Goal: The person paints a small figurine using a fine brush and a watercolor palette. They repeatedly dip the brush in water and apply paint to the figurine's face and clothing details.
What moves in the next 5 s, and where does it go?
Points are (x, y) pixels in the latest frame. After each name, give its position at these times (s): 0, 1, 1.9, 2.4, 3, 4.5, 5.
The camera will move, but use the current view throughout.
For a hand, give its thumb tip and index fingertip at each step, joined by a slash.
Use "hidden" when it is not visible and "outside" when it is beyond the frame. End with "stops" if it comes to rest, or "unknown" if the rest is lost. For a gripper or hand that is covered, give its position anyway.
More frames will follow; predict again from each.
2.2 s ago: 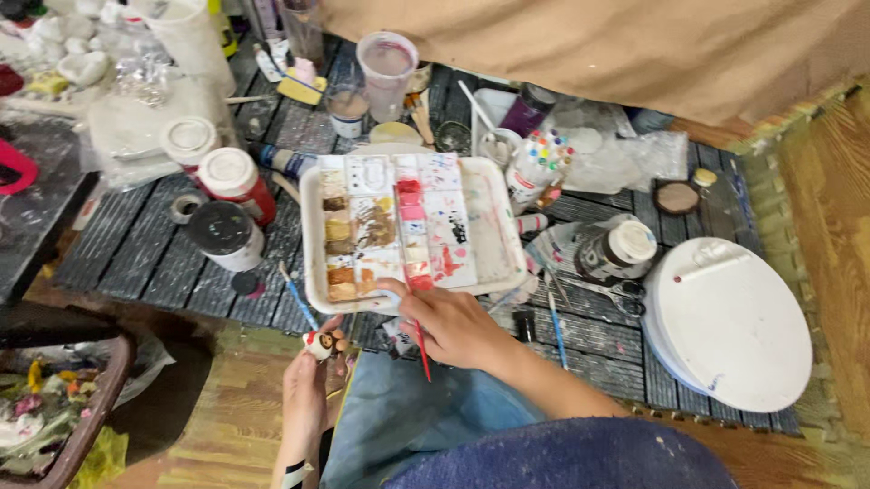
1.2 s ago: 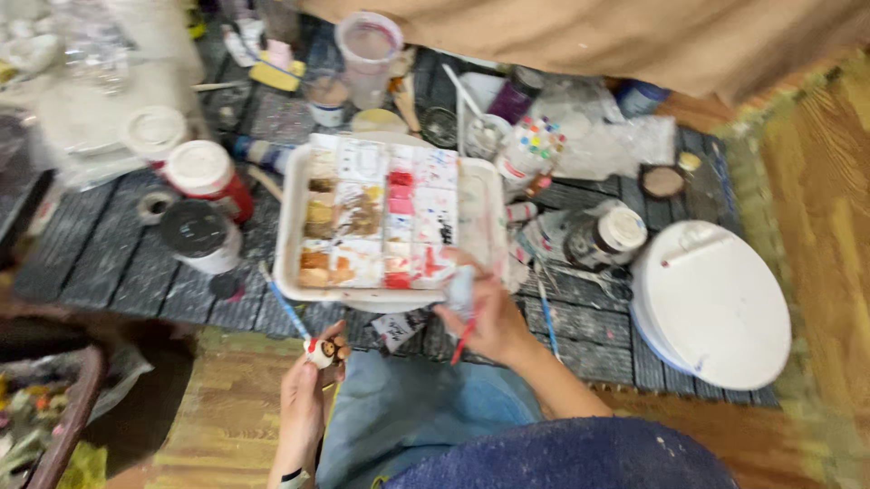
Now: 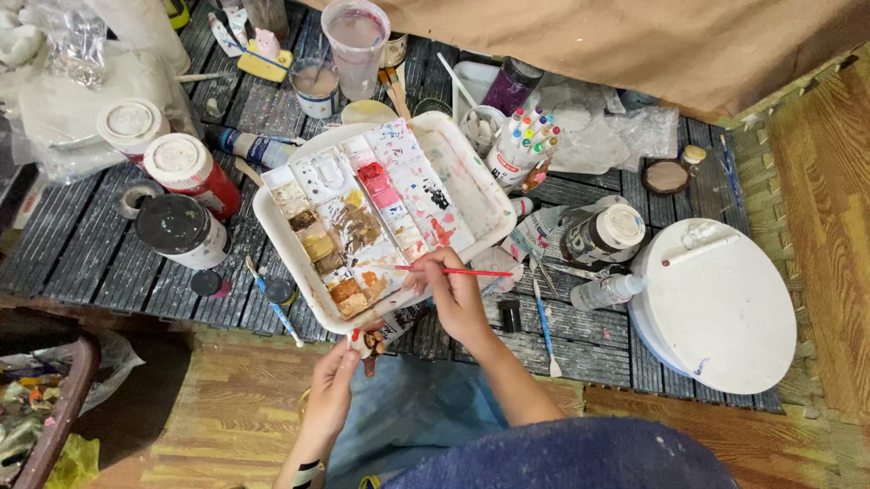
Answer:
small figurine with white hood and red bow: (364, 342) (365, 341) (358, 353) (415, 372) (436, 381) stops
fine red-handled paintbrush: (459, 272) (459, 304) (485, 300) (533, 384) (561, 374) (568, 387) (567, 414)
left hand: (355, 351)/(376, 330) (353, 350)/(377, 329) (332, 352)/(375, 335) (383, 347)/(447, 366) (410, 354)/(467, 363) (410, 359)/(473, 359) (406, 370)/(471, 356)
right hand: (427, 266)/(421, 272) (429, 298)/(421, 291) (459, 291)/(447, 292) (513, 381)/(501, 382) (507, 373)/(497, 375) (518, 388)/(498, 386) (502, 407)/(486, 401)

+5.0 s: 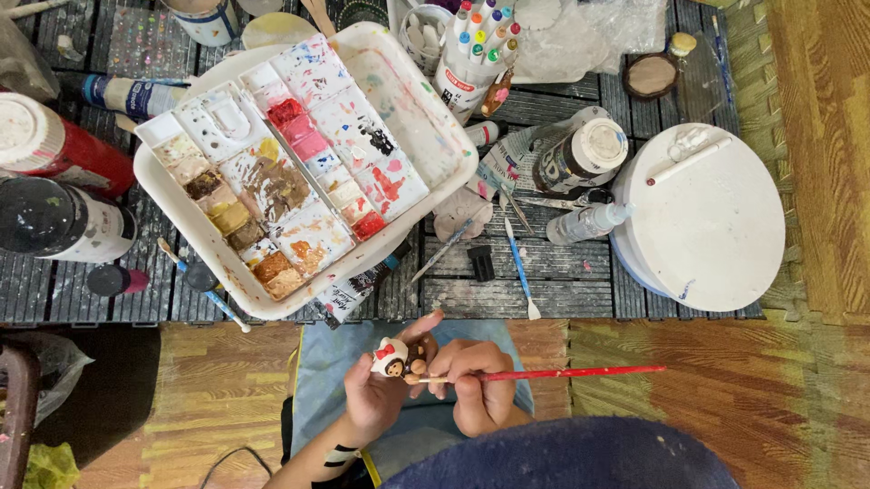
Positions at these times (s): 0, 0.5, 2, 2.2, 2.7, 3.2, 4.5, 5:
small figurine with white hood and red bow: (397, 361) (400, 362) (416, 362) stops
fine red-handled paintbrush: (541, 375) (537, 368) (541, 343) stops
left hand: (360, 352)/(436, 316) (364, 349)/(436, 318) (383, 340)/(444, 333) stops
right hand: (470, 378)/(453, 371) (466, 376)/(451, 369) (476, 361)/(461, 361) (474, 363)/(459, 362) (471, 363)/(458, 365) (470, 362)/(456, 361) (477, 361)/(461, 363) (479, 360)/(462, 361)

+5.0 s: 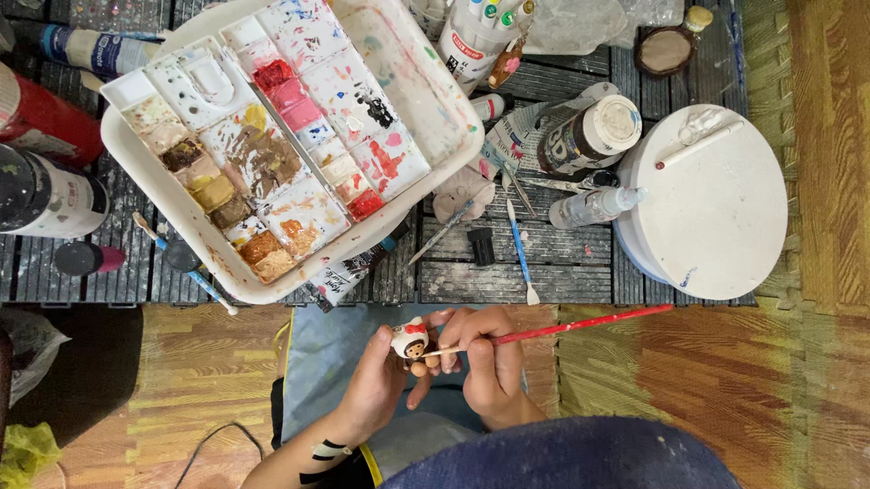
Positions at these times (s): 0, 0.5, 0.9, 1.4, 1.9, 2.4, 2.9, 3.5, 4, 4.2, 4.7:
fine red-handled paintbrush: (548, 331) (548, 335) (546, 333) (547, 332) (549, 331) (549, 329) (560, 335) (553, 353) (563, 380) (561, 376) (558, 371)
left hand: (382, 323)/(444, 319) (384, 322)/(447, 316) (382, 323)/(444, 314) (384, 322)/(445, 315) (385, 322)/(446, 316) (383, 322)/(444, 314) (394, 345)/(430, 298) (433, 357)/(404, 331) (434, 361)/(410, 346) stops
right hand: (485, 347)/(465, 346) (480, 352)/(460, 349) (478, 348)/(459, 346) (480, 346)/(461, 345) (483, 342)/(463, 343) (483, 338)/(466, 339) (510, 321)/(501, 318) (485, 353)/(479, 351) (480, 370)/(474, 361) (478, 371)/(473, 358) (475, 364)/(469, 356)

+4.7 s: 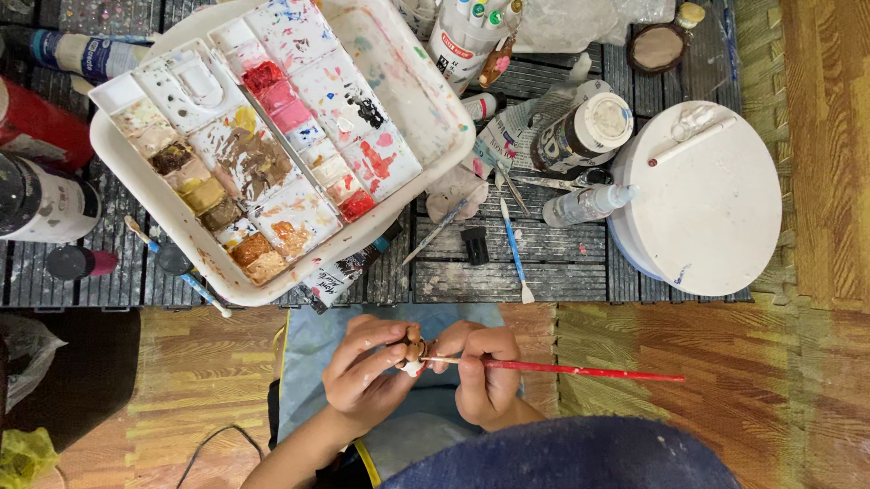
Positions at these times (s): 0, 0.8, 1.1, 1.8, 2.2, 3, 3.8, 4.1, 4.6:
small figurine with white hood and red bow: (412, 353) (411, 352) (410, 352) (410, 351) (411, 350) (409, 350) (410, 348) (381, 348) (347, 335)
fine red-handled paintbrush: (552, 368) (551, 362) (551, 357) (551, 356) (550, 359) (550, 357) (559, 356) (580, 329) (547, 298)
left hand: (427, 357)/(402, 347) (425, 356)/(400, 345) (424, 357)/(402, 345) (424, 356)/(402, 347) (424, 355)/(402, 346) (426, 354)/(402, 346) (424, 350)/(399, 342) (395, 385)/(380, 310) (308, 310)/(386, 313)
right hand: (469, 363)/(464, 354) (470, 356)/(465, 346) (472, 352)/(467, 347) (470, 352)/(464, 345) (470, 356)/(464, 348) (468, 352)/(463, 344) (486, 343)/(478, 336) (521, 327)/(511, 322) (486, 293)/(487, 296)

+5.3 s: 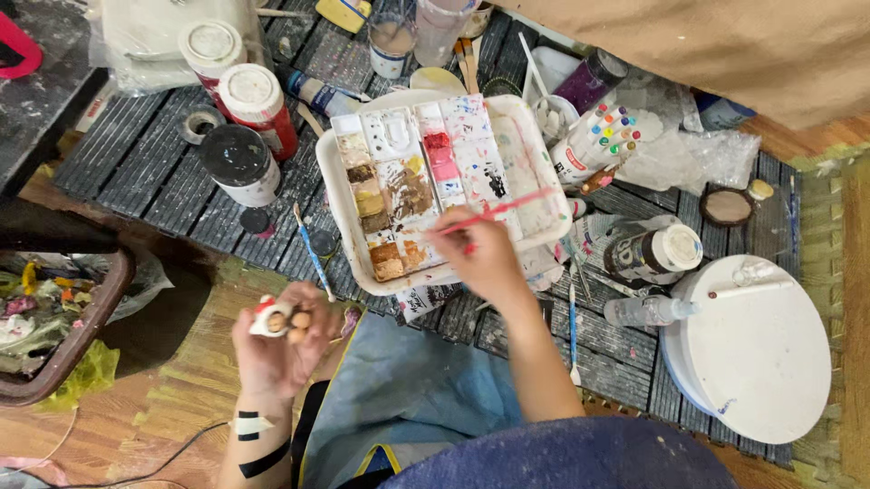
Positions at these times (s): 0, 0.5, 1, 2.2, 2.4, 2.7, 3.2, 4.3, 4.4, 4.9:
small figurine with white hood and red bow: (280, 321) (283, 324) (355, 312) (479, 377) stops
fine red-handled paintbrush: (489, 213) (460, 223) (531, 236) (605, 387) (604, 384) (602, 381) (601, 379) (598, 368) stops
left hand: (243, 309)/(314, 300) (240, 316)/(308, 306) (323, 297)/(369, 298) (485, 391)/(472, 367) (486, 393)/(473, 371) (487, 392)/(475, 370) (487, 391)/(476, 370) (484, 392)/(471, 380) stops
right hand: (429, 238)/(437, 236) (416, 248)/(426, 246) (460, 245)/(463, 241) (547, 385)/(528, 382) (545, 381)/(527, 380) (544, 381)/(525, 379) (543, 379)/(523, 378) (547, 372)/(528, 374) stops

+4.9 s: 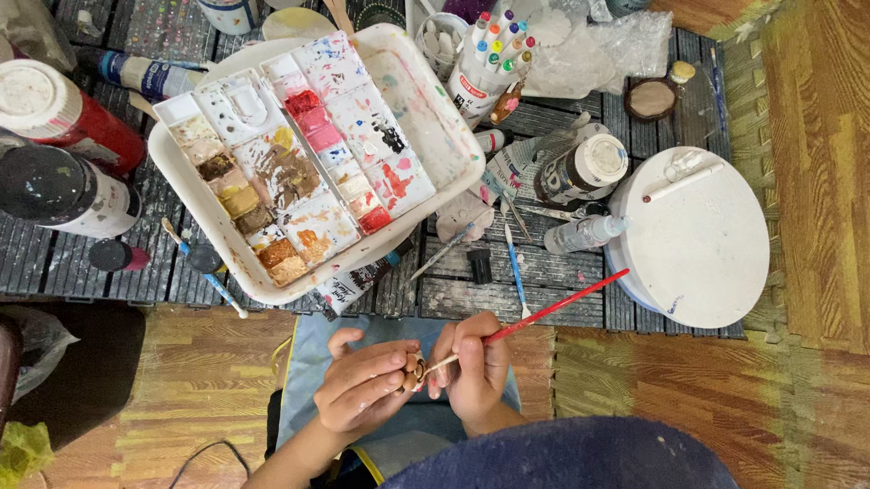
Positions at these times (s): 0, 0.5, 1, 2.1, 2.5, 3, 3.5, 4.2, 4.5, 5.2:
small figurine with white hood and red bow: (412, 371) (412, 369) (412, 368) (382, 335) (392, 341) (397, 341) (391, 349) (371, 317) (348, 328) (223, 333)
fine red-handled paintbrush: (526, 322) (531, 335) (537, 335) (524, 321) (534, 339) (524, 320) (504, 300) (513, 283) (486, 268) (355, 230)
left hand: (422, 377)/(399, 374) (422, 374)/(398, 373) (422, 371)/(401, 370) (343, 320)/(409, 324) (351, 323)/(415, 336) (357, 327)/(416, 336) (357, 326)/(410, 342) (348, 299)/(395, 308) (311, 323)/(369, 311) (175, 352)/(234, 299)
right hand: (476, 340)/(458, 347) (475, 356)/(459, 359) (475, 352)/(457, 353) (492, 341)/(468, 345) (476, 353)/(465, 342) (451, 332)/(442, 327) (453, 324)/(445, 325) (468, 295)/(462, 294) (436, 249)/(428, 246) (298, 265)/(314, 258)

